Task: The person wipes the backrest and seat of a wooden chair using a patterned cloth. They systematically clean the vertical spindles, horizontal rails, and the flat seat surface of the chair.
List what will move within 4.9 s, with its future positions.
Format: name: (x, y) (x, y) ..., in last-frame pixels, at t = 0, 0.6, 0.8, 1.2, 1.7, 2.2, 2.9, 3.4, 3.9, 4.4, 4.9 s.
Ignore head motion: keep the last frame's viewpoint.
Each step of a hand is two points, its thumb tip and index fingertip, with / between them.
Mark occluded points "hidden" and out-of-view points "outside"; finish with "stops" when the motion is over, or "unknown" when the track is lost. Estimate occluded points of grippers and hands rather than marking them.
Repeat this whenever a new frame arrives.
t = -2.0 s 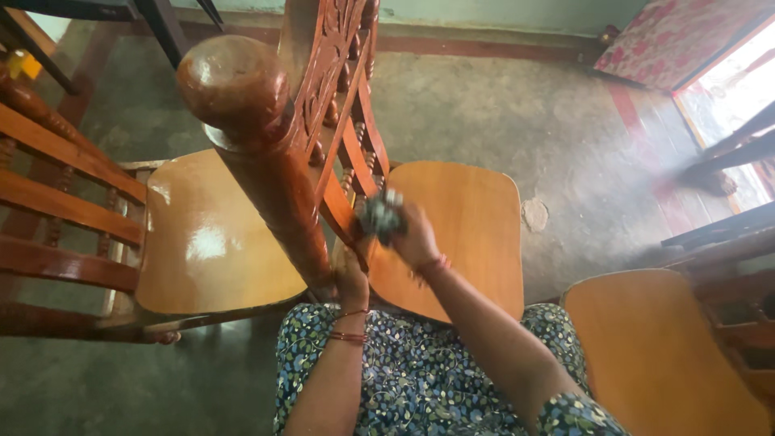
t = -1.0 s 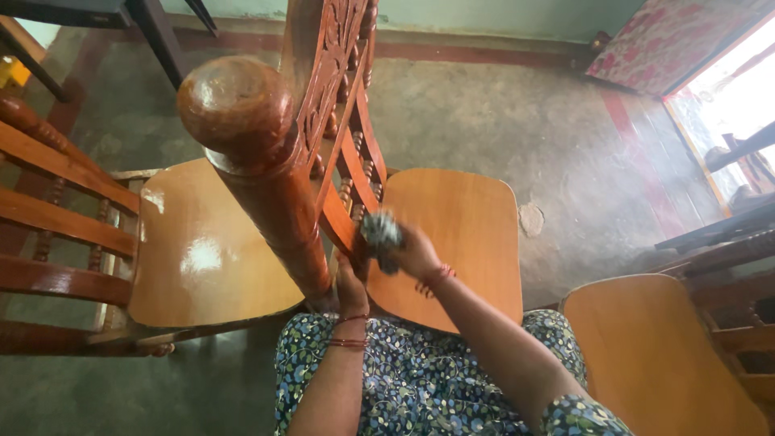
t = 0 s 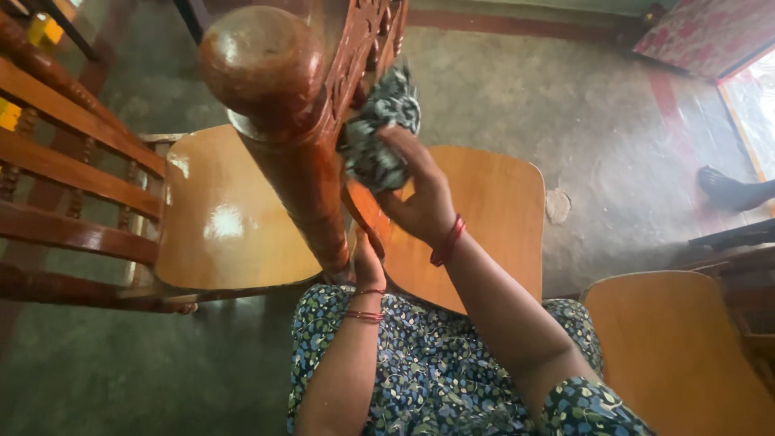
patterned cloth: (381, 131) (396, 228) (397, 240) (403, 81) (410, 194) (407, 243) (415, 278) (406, 265) (418, 275) (468, 292) (424, 271)
left hand: (359, 223)/(373, 208) (358, 226)/(367, 213) (356, 225)/(368, 210) (357, 225)/(370, 214) (357, 227)/(370, 216) (354, 226)/(364, 211) (354, 227)/(368, 214) (360, 239)/(356, 235) (364, 240)/(366, 237) (358, 235)/(363, 239) (375, 244)/(377, 247)
right hand: (376, 196)/(383, 147) (388, 271)/(383, 253) (403, 266)/(393, 246) (419, 113)/(421, 75) (411, 210)/(406, 194) (423, 254)/(422, 229) (435, 304)/(413, 289) (411, 291)/(410, 268) (395, 301)/(381, 291) (477, 302)/(467, 280) (389, 303)/(387, 273)

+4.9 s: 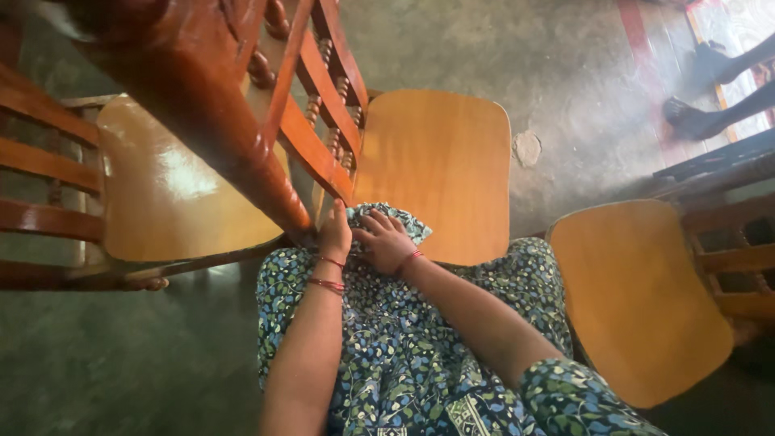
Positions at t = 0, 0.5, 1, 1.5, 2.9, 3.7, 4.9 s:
patterned cloth: (390, 223) (482, 205) (431, 191) (494, 153) (452, 173) (445, 226) (424, 123)
left hand: (339, 200)/(343, 205) (393, 237)/(377, 212) (401, 232)/(377, 199) (400, 228)/(377, 197) (401, 232)/(377, 200) (402, 231)/(378, 200) (410, 234)/(381, 201)
right hand: (357, 257)/(352, 229) (463, 222)/(473, 201) (406, 210)/(402, 187) (471, 160)/(479, 142) (448, 189)/(444, 172) (447, 242)/(428, 226) (414, 140)/(407, 122)

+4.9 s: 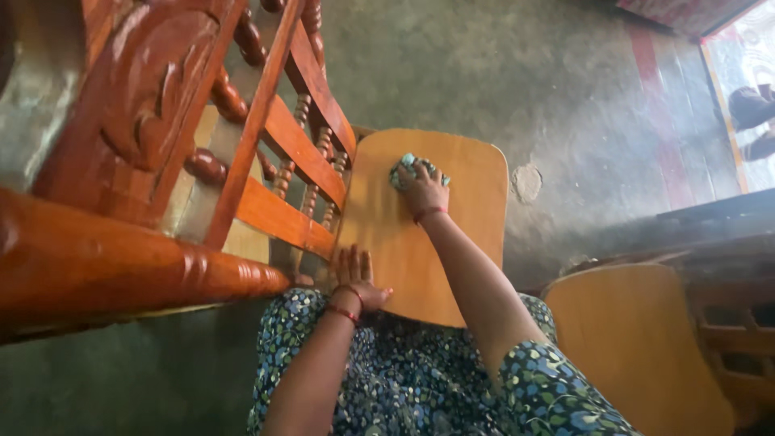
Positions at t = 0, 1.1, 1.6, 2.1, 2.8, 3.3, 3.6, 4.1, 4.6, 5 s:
patterned cloth: (414, 173) (451, 214) (468, 213) (405, 279) (427, 303) (330, 269) (358, 289) (341, 290) (381, 281) (365, 278)
left hand: (391, 291)/(364, 251) (388, 289)/(361, 248) (387, 288)/(361, 248) (353, 272)/(345, 263) (308, 274)/(311, 276) (307, 271)/(280, 270) (312, 271)/(281, 267) (311, 269)/(281, 267) (307, 277)/(286, 280) (326, 286)/(319, 287)
right hand: (402, 191)/(397, 171) (455, 229)/(439, 211) (460, 232)/(455, 208) (392, 298)/(388, 271) (438, 325)/(412, 314) (324, 301)/(313, 278) (362, 315)/(343, 300) (335, 310)/(327, 286) (378, 275)/(381, 250) (340, 307)/(338, 277)

